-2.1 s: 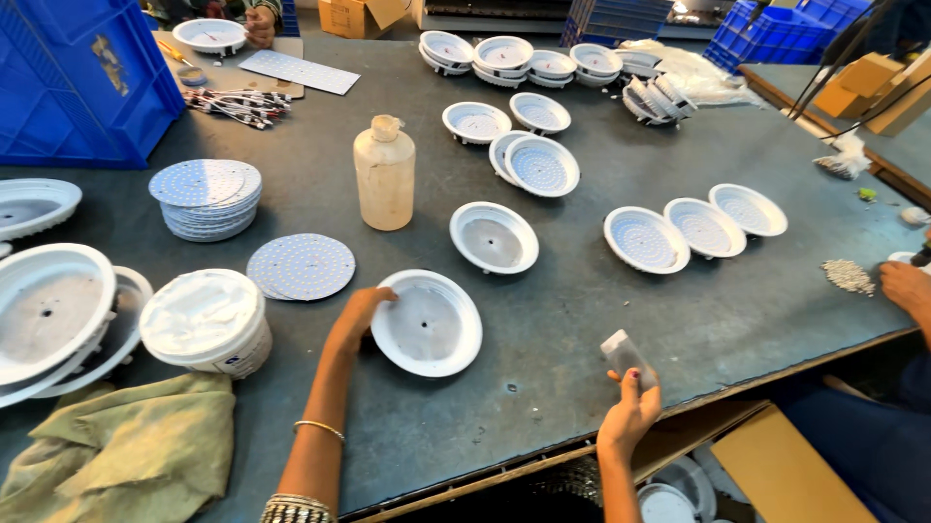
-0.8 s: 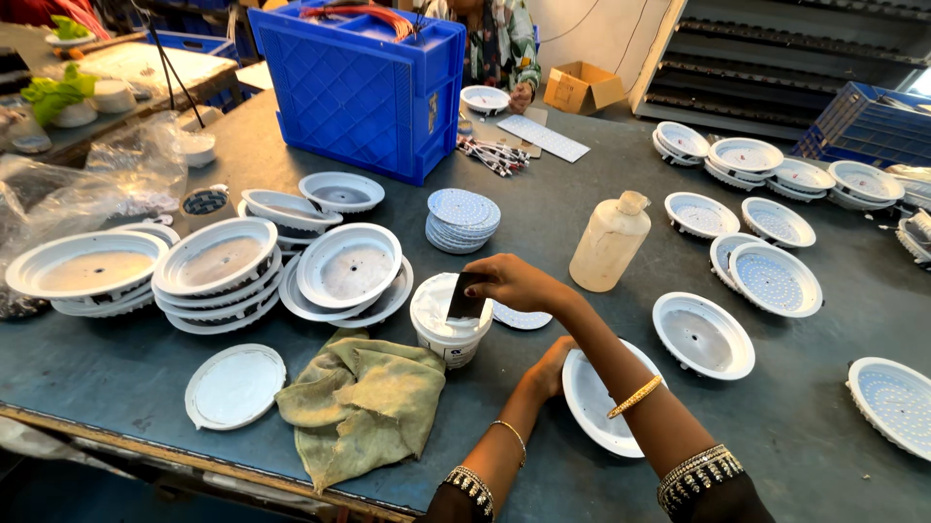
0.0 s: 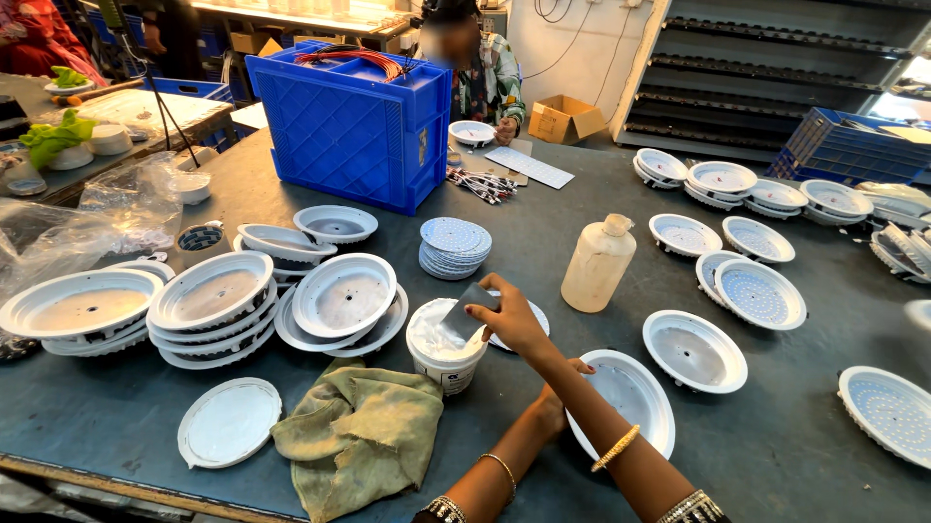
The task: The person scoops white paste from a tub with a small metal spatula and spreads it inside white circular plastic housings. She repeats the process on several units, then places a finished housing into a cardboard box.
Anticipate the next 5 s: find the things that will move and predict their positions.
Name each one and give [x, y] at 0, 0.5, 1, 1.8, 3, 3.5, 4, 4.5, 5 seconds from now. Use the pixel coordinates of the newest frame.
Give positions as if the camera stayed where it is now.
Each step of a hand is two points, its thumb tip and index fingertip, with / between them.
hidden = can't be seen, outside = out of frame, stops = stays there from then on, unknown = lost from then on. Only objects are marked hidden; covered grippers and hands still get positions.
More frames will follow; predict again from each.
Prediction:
small metal spatula: [470, 311] [594, 345] [611, 390] [653, 414] [628, 415] [616, 460] [634, 440] [620, 439] [620, 475]
white circular plastic housing: [620, 411] [611, 419] [605, 415] [615, 424] [624, 428] stops
left hand: [589, 364]/[600, 369] [580, 355]/[603, 366] [571, 376]/[588, 381] [599, 382]/[611, 364] [611, 386]/[621, 369] [604, 378]/[612, 366] [605, 397]/[611, 370] stops
right hand: [467, 309]/[474, 296] [607, 352]/[598, 337] [620, 423]/[618, 386] [659, 422]/[659, 417] [624, 422]/[623, 394] [641, 486]/[615, 457] [645, 474]/[636, 440] [622, 444]/[618, 444] [628, 483]/[619, 456]

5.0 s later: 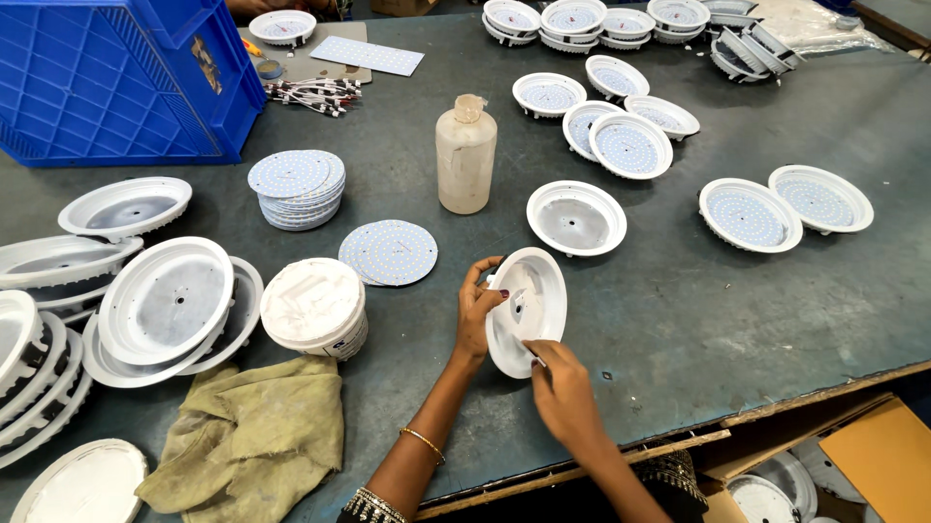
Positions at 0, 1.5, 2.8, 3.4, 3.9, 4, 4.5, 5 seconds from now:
small metal spatula: [532, 353] [528, 300] [533, 343] [516, 329] [538, 310] [530, 324] [547, 307] [573, 341]
left hand: [503, 294]/[503, 260] [504, 287]/[506, 262] [493, 280]/[500, 264] [492, 278]/[499, 263] [495, 279]/[502, 263] [494, 279]/[501, 263] [499, 281]/[504, 264] [461, 266]/[477, 271]
right hand: [541, 357]/[528, 336] [536, 305]/[536, 298] [542, 364]/[534, 334] [530, 349]/[515, 320] [546, 324]/[536, 300] [540, 342]/[529, 316] [553, 320]/[548, 298] [566, 341]/[564, 325]

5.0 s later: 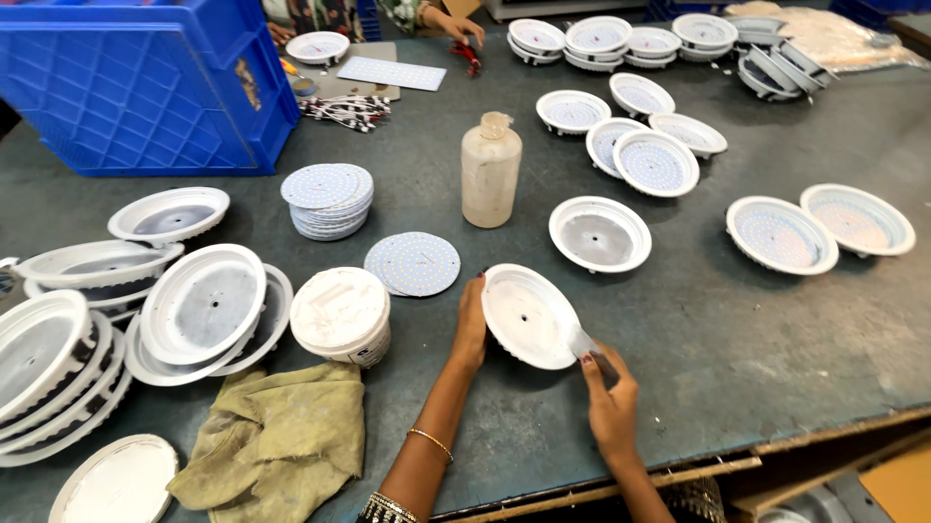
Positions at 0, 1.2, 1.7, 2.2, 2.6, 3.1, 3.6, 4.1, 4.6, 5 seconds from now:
small metal spatula: [594, 357] [617, 351] [619, 352] [619, 351] [621, 350] [624, 348] [618, 306] [584, 213] [385, 256] [341, 288]
white circular plastic housing: [531, 317] [552, 333] stops
round LED circuit disc: [420, 264] [438, 269] [447, 246] [507, 310] [489, 298] [477, 275] [487, 272] [520, 276] [505, 266] [504, 268]
left hand: [482, 279]/[497, 284] [467, 291]/[444, 275] [456, 264]/[446, 251] [472, 264]/[484, 267] [540, 303]/[501, 270] [501, 271]/[484, 255] [436, 257]/[454, 259] [456, 263]/[516, 245] [447, 263]/[504, 244] [448, 270]/[490, 250]
right hand: [587, 357]/[584, 341] [613, 351]/[608, 337] [613, 351]/[608, 337] [615, 349]/[609, 338] [615, 348]/[611, 336] [616, 346]/[610, 334] [613, 308]/[608, 297] [585, 217]/[578, 209] [379, 259]/[367, 246] [361, 287]/[336, 281]

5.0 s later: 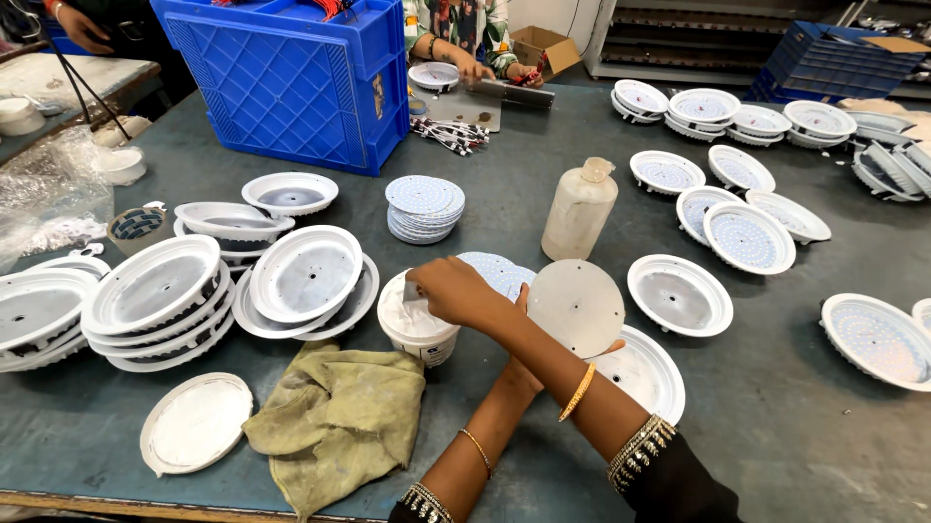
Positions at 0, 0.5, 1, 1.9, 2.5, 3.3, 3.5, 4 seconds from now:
small metal spatula: [416, 292] [432, 266] [443, 251] [563, 251] [517, 287] [567, 271] [567, 278] [578, 278]
round LED circuit disc: [575, 308] [581, 305] [571, 300] [543, 298] [537, 294] [552, 308] stops
left hand: [516, 298]/[559, 288] [523, 282]/[581, 276] [519, 279]/[574, 269] [489, 280]/[556, 263] [487, 281]/[551, 270] [513, 280]/[559, 278] [521, 283]/[562, 282] [527, 286]/[567, 285]
right hand: [434, 295]/[413, 284] [434, 270]/[429, 260] [444, 252]/[441, 244] [567, 256]/[553, 243] [528, 324]/[520, 287] [584, 292]/[570, 265] [575, 285]/[561, 264] [583, 288]/[570, 265]

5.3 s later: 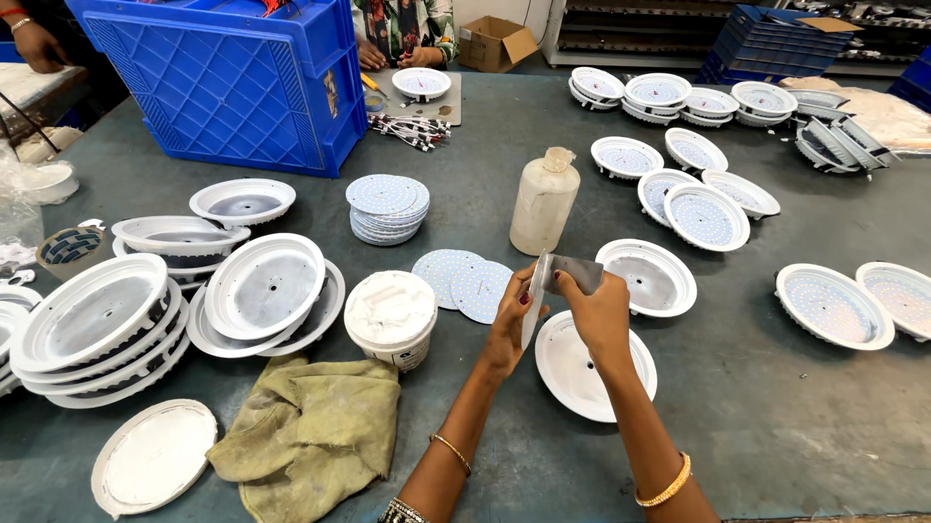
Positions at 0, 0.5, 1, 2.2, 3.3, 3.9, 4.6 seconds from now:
small metal spatula: [573, 275] [577, 290] [579, 284] [550, 325] [544, 350] [556, 342] [569, 324]
left hand: [527, 298]/[540, 266] [509, 283]/[533, 271] [523, 291]/[546, 279] [499, 285]/[531, 275] [492, 293]/[521, 275] [499, 288]/[544, 280] [494, 282]/[547, 280]
right hand: [559, 274]/[564, 271] [564, 294]/[569, 280] [565, 285]/[571, 280] [548, 332]/[542, 312] [542, 352]/[536, 333] [548, 339]/[538, 319] [574, 339]/[554, 312]

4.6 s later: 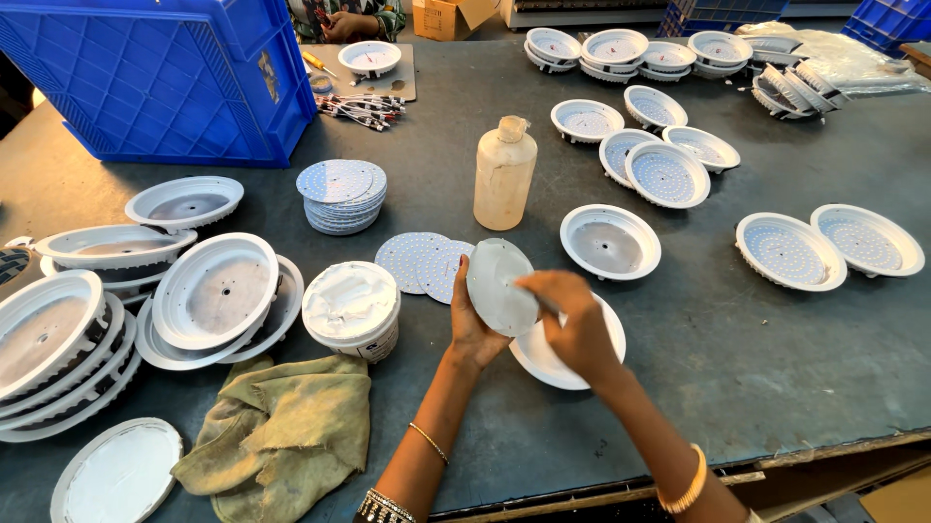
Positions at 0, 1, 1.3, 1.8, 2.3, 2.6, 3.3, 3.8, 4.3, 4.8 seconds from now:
small metal spatula: [535, 295] [504, 323] [514, 331] [522, 298] [360, 292] [363, 289] [388, 262] [484, 221] [479, 282] [509, 256]
round LED circuit disc: [502, 288] [482, 276] [487, 275] [482, 274] [491, 273] [495, 273] [494, 269] [484, 270] [489, 266] [499, 277]
left hand: [458, 260]/[512, 253] [429, 258]/[493, 243] [431, 260]/[496, 244] [428, 257]/[484, 241] [452, 279]/[498, 270] [452, 274]/[500, 264] [439, 255]/[494, 242] [426, 259]/[485, 233] [442, 255]/[494, 243] [468, 258]/[506, 250]
right hand: [541, 309]/[520, 284] [512, 337]/[500, 304] [526, 348]/[510, 315] [530, 313]/[511, 287] [377, 293]/[357, 277] [369, 293]/[354, 271] [401, 262]/[392, 250] [498, 232]/[487, 215] [498, 296]/[482, 265] [521, 264]/[506, 244]

